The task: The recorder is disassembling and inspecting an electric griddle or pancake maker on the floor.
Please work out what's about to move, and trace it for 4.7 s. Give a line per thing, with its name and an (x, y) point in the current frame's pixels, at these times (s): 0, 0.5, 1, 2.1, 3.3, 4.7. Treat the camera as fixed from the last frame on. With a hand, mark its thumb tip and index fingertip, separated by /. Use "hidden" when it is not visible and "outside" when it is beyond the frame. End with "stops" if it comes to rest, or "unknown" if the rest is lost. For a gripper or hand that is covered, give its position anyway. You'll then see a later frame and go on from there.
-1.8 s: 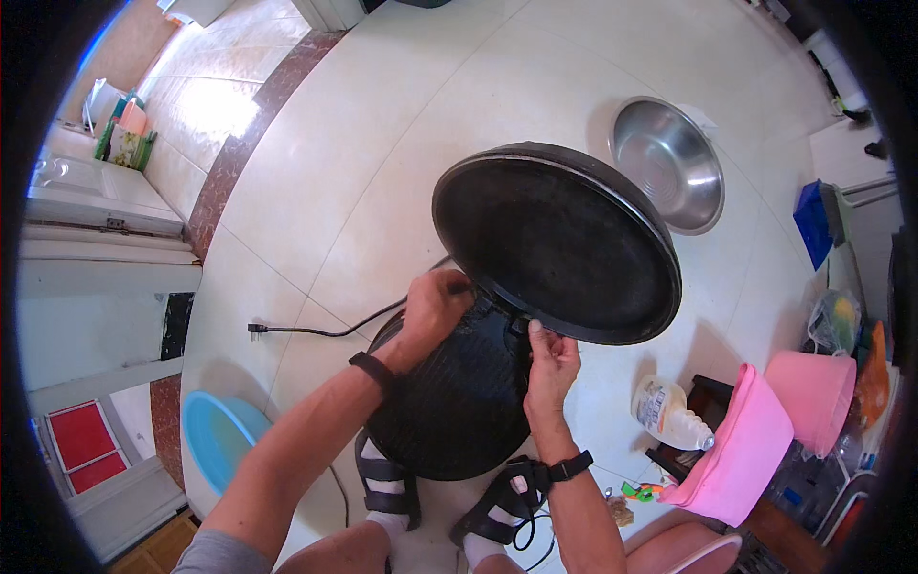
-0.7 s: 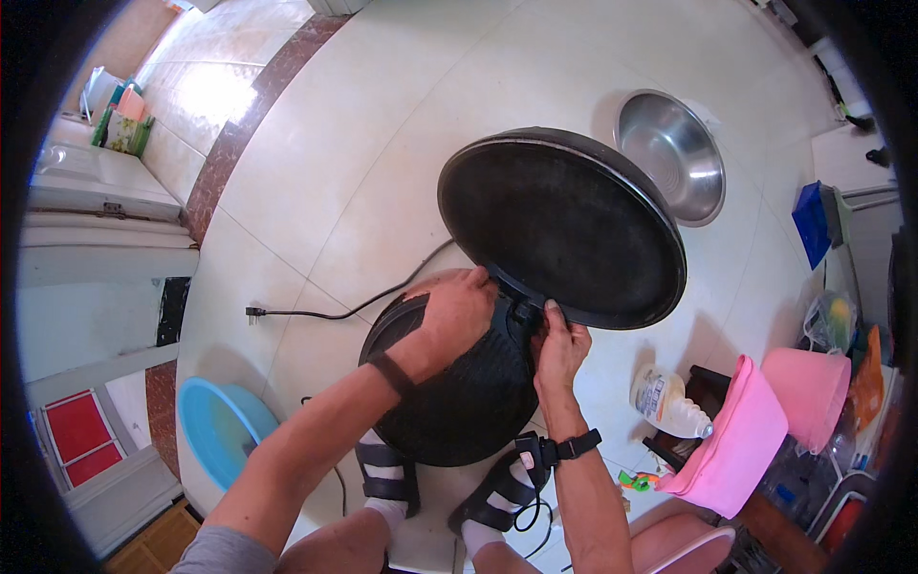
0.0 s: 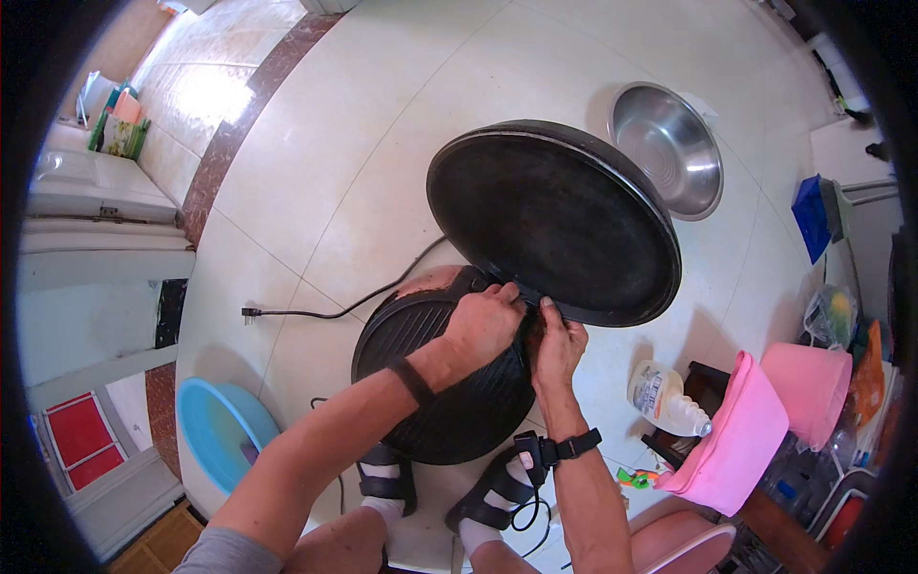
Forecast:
left hand: (508, 322)/(508, 313) (516, 320)/(516, 318) (511, 318)/(513, 309) (522, 337)/(524, 330) (466, 302)/(467, 292) (476, 295)/(474, 285)

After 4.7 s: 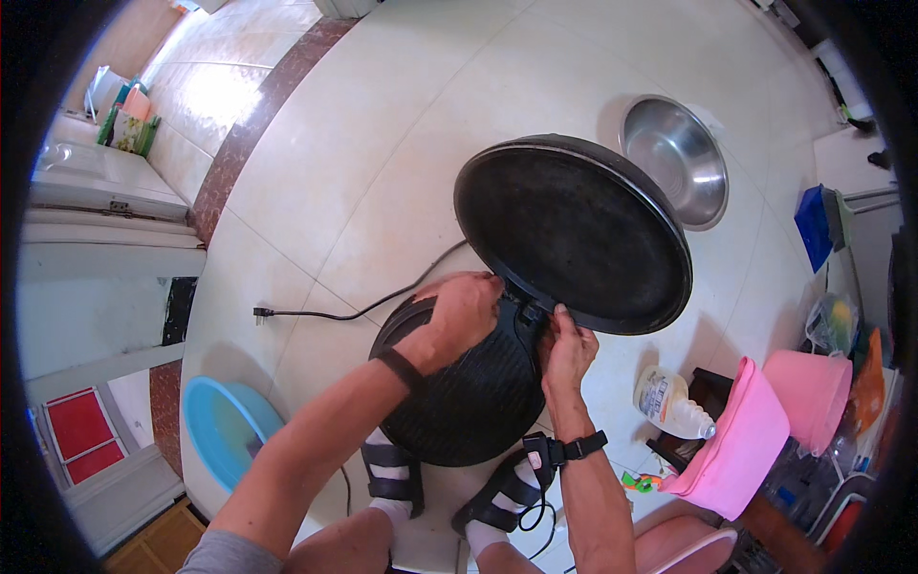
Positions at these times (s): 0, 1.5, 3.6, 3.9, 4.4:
steel wool scrubber: hidden (480, 290) (464, 287) (453, 284) (515, 363)
left hand: (490, 301)/(488, 292) (485, 295)/(483, 286) (467, 299)/(478, 276) (461, 294)/(467, 278) (510, 353)/(515, 341)
right hand: (560, 309)/(553, 307) (566, 315)/(558, 319) (543, 353)/(552, 324) (539, 357)/(550, 328) (500, 381)/(531, 340)

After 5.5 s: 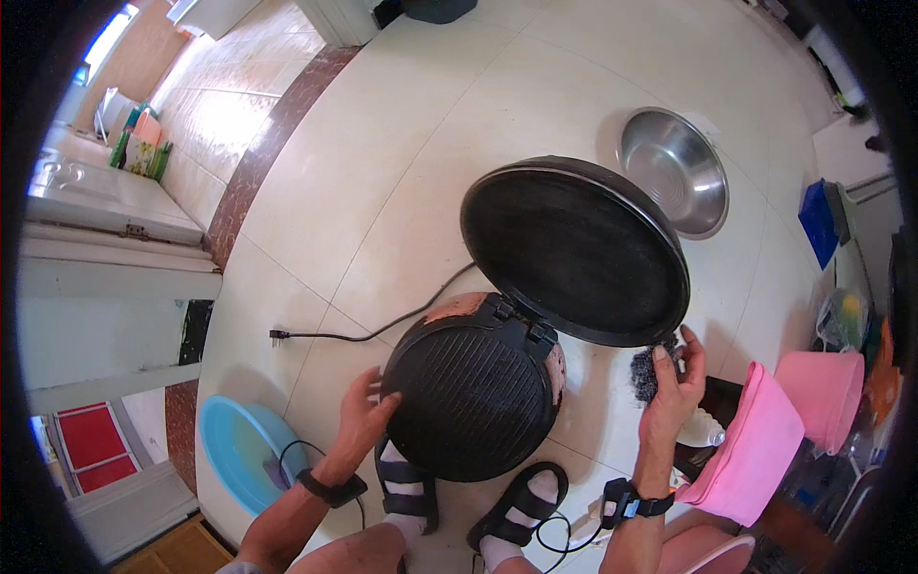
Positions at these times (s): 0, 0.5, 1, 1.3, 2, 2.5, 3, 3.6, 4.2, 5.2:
black electric griddle with cord: (524, 321) (521, 321) (523, 324) (536, 353) (549, 383) (557, 372) (553, 371) (551, 355) (524, 376) (467, 384)
steel wool scrubber: (650, 373) (676, 365) (672, 386) (666, 435) (648, 478) (645, 474) (647, 471) (645, 463) hidden (561, 452)
left hand: (395, 395)/(378, 369) (408, 411)/(412, 394) (404, 430)/(418, 404) (400, 443)/(414, 409) (399, 437)/(412, 400) (399, 409)/(418, 377) (399, 403)/(417, 376) (395, 362)/(412, 332) (443, 374)/(439, 331) (368, 395)/(384, 383)
right hand: (659, 348)/(682, 328) (667, 326)/(677, 292) (682, 352)/(684, 320) (680, 408)/(703, 379) (666, 462)/(681, 449) (665, 458)/(685, 438) (671, 449)/(684, 434) (675, 434)/(690, 410) (584, 475)/(624, 445) (568, 414)/(569, 400)

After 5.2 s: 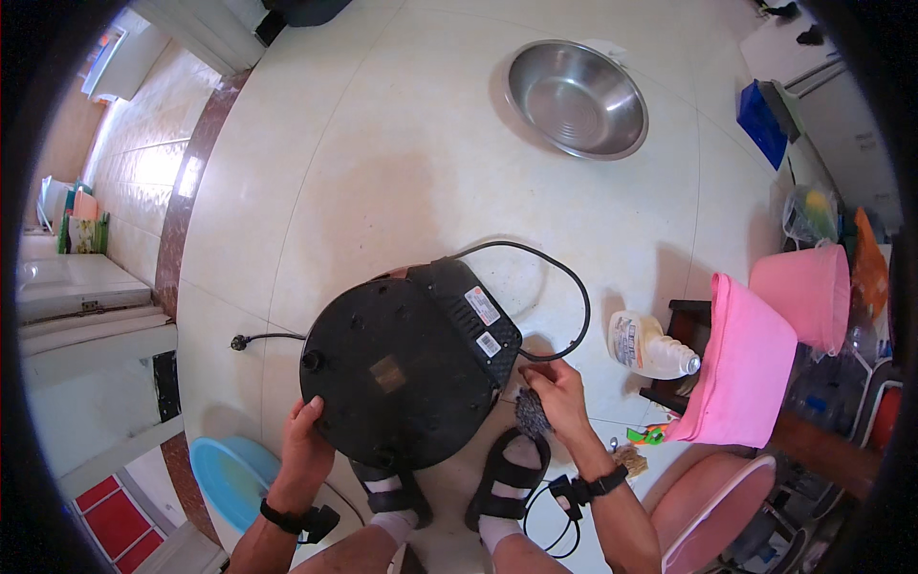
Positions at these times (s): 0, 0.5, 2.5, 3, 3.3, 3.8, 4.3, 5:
black electric griddle with cord: (409, 366) (393, 362) (384, 383) (381, 395) (360, 408) (346, 429) (354, 448) (373, 477)
steel wool scrubber: (531, 413) (500, 405) (555, 425) (551, 419) (543, 430) (527, 448) (513, 472) (510, 477)
left hand: (316, 400)/(332, 385) (284, 374)/(311, 364) (260, 354)/(291, 357) (229, 358)/(256, 360) (202, 370)/(226, 363) (181, 388)/(205, 380) (210, 411)/(233, 404) (246, 479)/(262, 454)
right hand: (528, 372)/(526, 358) (485, 371)/(476, 358) (542, 391)/(544, 374) (530, 392)/(531, 376) (519, 404)/(520, 390) (509, 420)/(509, 401) (507, 450)/(503, 428) (510, 453)/(503, 435)

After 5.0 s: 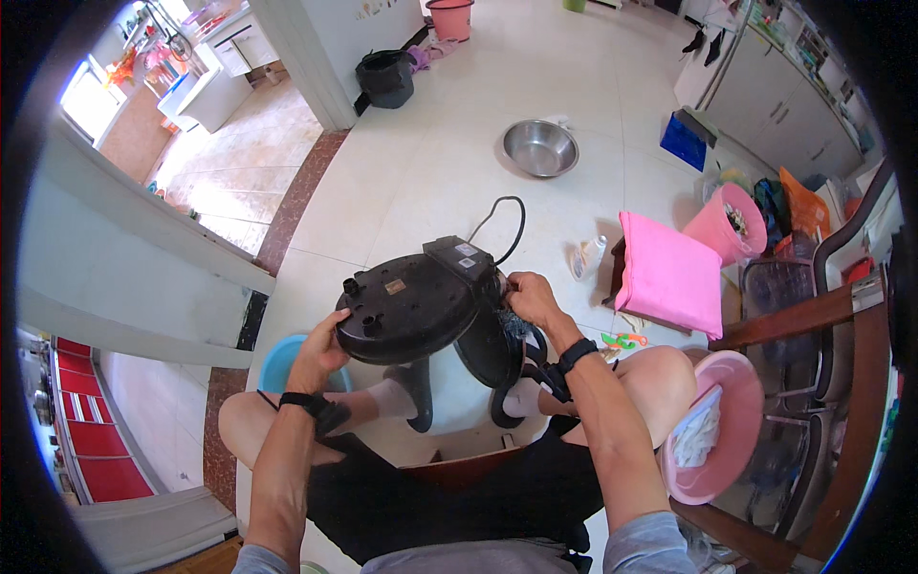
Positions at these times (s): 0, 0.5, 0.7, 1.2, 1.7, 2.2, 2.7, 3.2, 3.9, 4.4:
black electric griddle with cord: (433, 310) (433, 325) (432, 326) (437, 316) (433, 304) (433, 297) (427, 287) (415, 299) (443, 304) (450, 303)
steel wool scrubber: (515, 323) (524, 347) (526, 348) (523, 342) (512, 344) (522, 333) (513, 332) (505, 332) (514, 340) (521, 331)
left hand: (348, 311)/(361, 305) (353, 321)/(366, 317) (358, 320)/(369, 316) (356, 275)/(366, 278) (363, 254)/(371, 262) (365, 260)/(373, 258) (350, 254)/(354, 256) (322, 259)/(331, 259) (381, 218)/(378, 221) (395, 217)/(390, 219)
right hand: (512, 294)/(507, 291) (513, 317)/(515, 313) (515, 324)/(518, 318) (512, 321)/(513, 318) (503, 326)/(503, 322) (511, 313)/(506, 309) (512, 305)/(505, 299) (496, 303)/(494, 298) (501, 318)/(501, 309) (504, 312)/(503, 305)

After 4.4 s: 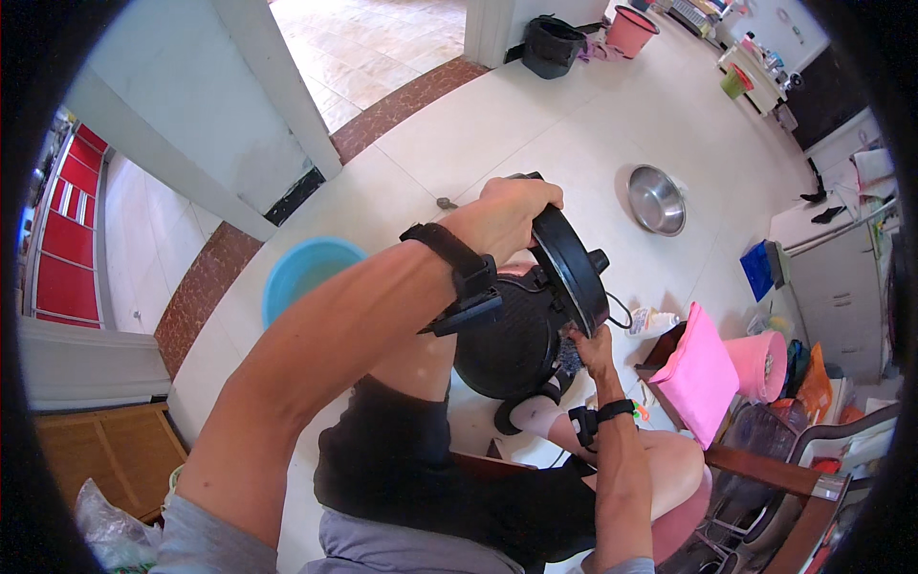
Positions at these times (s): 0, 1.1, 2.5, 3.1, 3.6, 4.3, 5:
black electric griddle with cord: (538, 301) (521, 291) (495, 290) (456, 302) (426, 319) (424, 316) (440, 326)
steel wool scrubber: (569, 356) (663, 342) (651, 388) (532, 378) hidden hidden (515, 420)
left hand: (560, 200)/(551, 196) (509, 201)/(500, 191) (428, 198)/(435, 205) (371, 249)/(385, 250) (335, 281)/(358, 279) (319, 284)/(329, 282) (336, 287)/(343, 280)
right hand: (565, 331)/(566, 324) (660, 317)/(661, 303) (684, 374)/(654, 345) (528, 349)/(541, 335) (505, 382)/(510, 365) (503, 360)/(525, 347) (516, 372)/(507, 368)

